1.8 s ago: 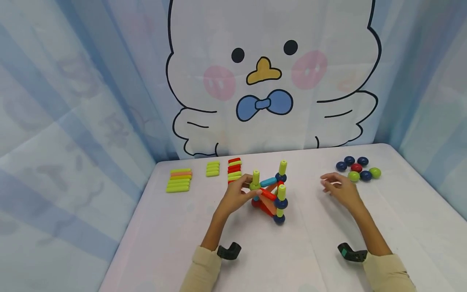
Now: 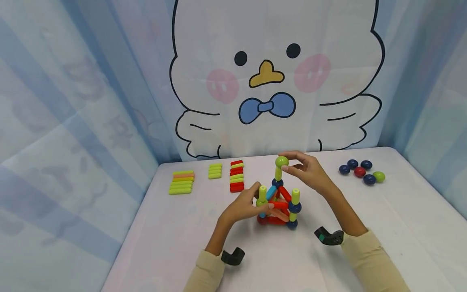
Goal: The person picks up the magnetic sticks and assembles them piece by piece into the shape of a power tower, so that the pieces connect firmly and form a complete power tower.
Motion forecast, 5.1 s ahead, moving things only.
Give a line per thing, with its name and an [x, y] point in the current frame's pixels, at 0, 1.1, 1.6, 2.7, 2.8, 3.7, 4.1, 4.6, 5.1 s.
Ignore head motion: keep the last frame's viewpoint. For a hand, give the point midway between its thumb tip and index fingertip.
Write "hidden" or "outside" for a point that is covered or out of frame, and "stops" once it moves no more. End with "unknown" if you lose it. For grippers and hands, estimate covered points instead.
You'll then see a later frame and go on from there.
magnetic stick and ball tower: [278, 203] [283, 209] stops
green magnetic ball: [282, 162] [277, 167] [277, 167] [271, 172] [272, 172] [272, 170] [272, 170] [272, 170] [269, 174]
dark blue magnetic ball: [369, 179] [369, 179] [370, 178] [366, 186] [364, 185] [319, 169] [307, 178] [306, 175] [303, 175]
left hand: [269, 199] [267, 199] [271, 191] [276, 200] [277, 200] [279, 197] [279, 197] [279, 194] [276, 195]
right hand: [283, 163] [314, 164] [362, 170] [363, 181] [361, 181] [317, 169] [307, 178] [306, 175] [344, 165]

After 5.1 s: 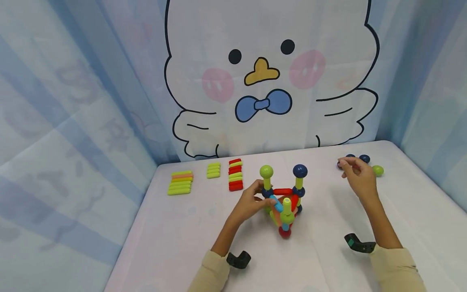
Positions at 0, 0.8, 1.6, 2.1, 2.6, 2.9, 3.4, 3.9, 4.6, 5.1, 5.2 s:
magnetic stick and ball tower: [283, 204] [282, 198] [281, 196] [281, 195] [281, 195] [281, 195] [281, 195] [281, 195] [282, 195] [278, 202] [276, 204]
green magnetic ball: [266, 172] [263, 177] [263, 178] [264, 180] [264, 180] [264, 180] [264, 180] [264, 180] [264, 180] [259, 186] [256, 187]
dark blue magnetic ball: [300, 171] [284, 160] [282, 160] [279, 159] [279, 159] [279, 159] [279, 159] [279, 159] [280, 159] [281, 166] [280, 168]
green magnetic ball: [378, 170] [375, 173] [345, 162] [302, 178] [299, 180] [301, 179] [301, 180] [301, 180] [301, 181] [297, 193] [295, 194]
long green magnetic stick: [179, 192] [179, 192] [179, 192] [179, 192] [179, 192] [179, 192] [179, 192] [185, 189] [180, 193] [191, 187] [199, 182]
left hand: [274, 192] [274, 189] [276, 190] [279, 191] [278, 191] [277, 190] [257, 196] [192, 188] [183, 192] [195, 187] [204, 181]
right hand: [341, 161] [372, 170] [343, 159] [300, 177] [299, 179] [302, 177] [302, 172] [288, 171] [282, 175] [281, 182] [280, 184]

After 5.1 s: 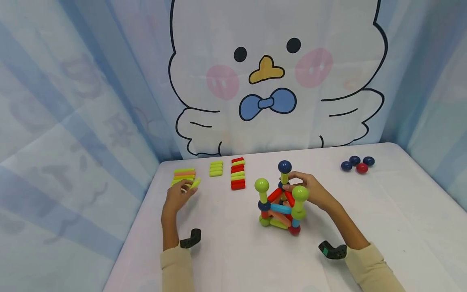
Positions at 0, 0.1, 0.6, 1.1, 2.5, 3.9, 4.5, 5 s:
green magnetic ball: [262, 186] [259, 187] [255, 191] [255, 191] [259, 182] [267, 168] stops
dark blue magnetic ball: [285, 167] [283, 169] [279, 172] [278, 172] [285, 167] [301, 172] [295, 182] [294, 183]
green magnetic ball: [300, 194] [298, 195] [294, 199] [294, 198] [294, 197] [280, 196] [260, 194] [259, 195]
long green magnetic stick: [193, 186] [202, 181] [253, 179] [265, 186] [273, 184] [283, 180] [277, 184] [276, 184]
long green magnetic stick: [182, 186] [182, 186] [182, 186] [182, 186] [182, 186] [209, 178] [252, 182] [260, 183]
left hand: [197, 185] [206, 180] [254, 181] [263, 185] [229, 178] [211, 179] [254, 185] [259, 186]
right hand: [284, 183] [283, 185] [279, 188] [278, 186] [283, 184] [294, 193] [285, 202] [284, 202]

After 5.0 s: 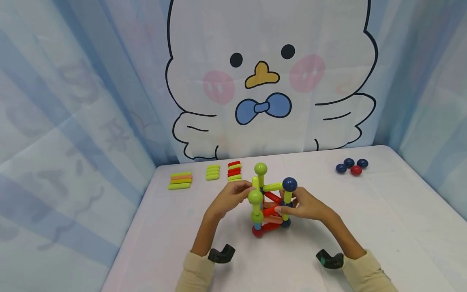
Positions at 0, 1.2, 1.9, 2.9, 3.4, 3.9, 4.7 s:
magnetic stick and ball tower: [271, 204] [267, 207] [264, 210] [264, 209] hidden hidden [267, 218]
green magnetic ball: [260, 169] [261, 172] [264, 176] [264, 176] hidden hidden [280, 186]
dark blue magnetic ball: [290, 185] [286, 193] [283, 202] [283, 202] hidden hidden [277, 218]
green magnetic ball: [255, 197] [248, 198] [243, 199] [244, 200] hidden hidden [246, 193]
long green magnetic stick: [272, 187] [272, 192] [270, 197] [270, 197] hidden hidden hidden
long green magnetic stick: [256, 186] [258, 190] [256, 197] [256, 197] hidden hidden [263, 200]
long green magnetic stick: [180, 187] [180, 187] [180, 187] [179, 185] [179, 185] [184, 192] [222, 184]
left hand: [256, 189] [261, 176] [234, 178] [183, 189] [182, 188] [185, 193] [226, 185]
right hand: [280, 205] [279, 211] [276, 199] [265, 202] unknown

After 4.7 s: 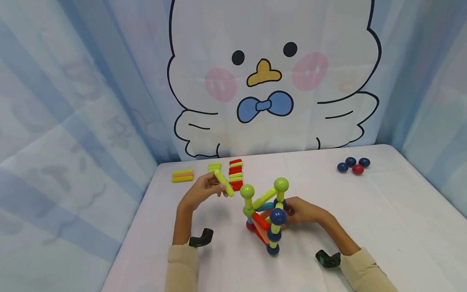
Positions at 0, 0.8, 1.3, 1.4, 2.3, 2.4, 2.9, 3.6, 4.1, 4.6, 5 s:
magnetic stick and ball tower: [268, 217] [275, 199] [275, 199] [275, 199] [275, 197] [277, 196] stops
green magnetic ball: [282, 185] [292, 173] [292, 174] stops
dark blue magnetic ball: [278, 217] [270, 194] [270, 195] [270, 194] [266, 192] [265, 191] [266, 188] stops
green magnetic ball: [247, 191] [259, 166] [259, 167] [260, 167] [263, 165] [265, 164] [268, 161] stops
long green magnetic stick: [264, 198] [274, 180] [274, 180] [274, 181] [277, 180] stops
long green magnetic stick: [223, 182] [256, 187] [261, 186] [261, 186] [263, 179] [265, 177] [267, 174] [268, 174] hidden hidden hidden
short red magnetic stick: [237, 188] hidden hidden hidden hidden hidden [236, 188] [256, 170] [262, 169] [267, 173] [267, 172]
left hand: [228, 183] [259, 189] [262, 188] [262, 188] [254, 182] [247, 183] [237, 189] [257, 173] [263, 172] stops
right hand: [279, 217] [285, 207] stops

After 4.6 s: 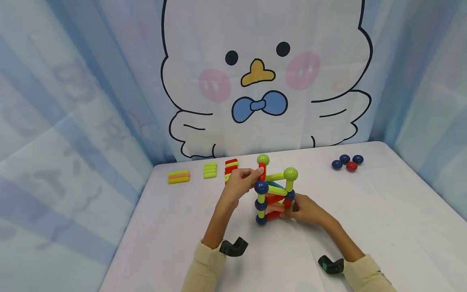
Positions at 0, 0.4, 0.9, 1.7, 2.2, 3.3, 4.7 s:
short red magnetic stick: hidden hidden hidden [236, 188] [240, 160] [269, 178] [275, 177]
left hand: [263, 172] [262, 171] [243, 173] [237, 190] [244, 164] [269, 180] [232, 180]

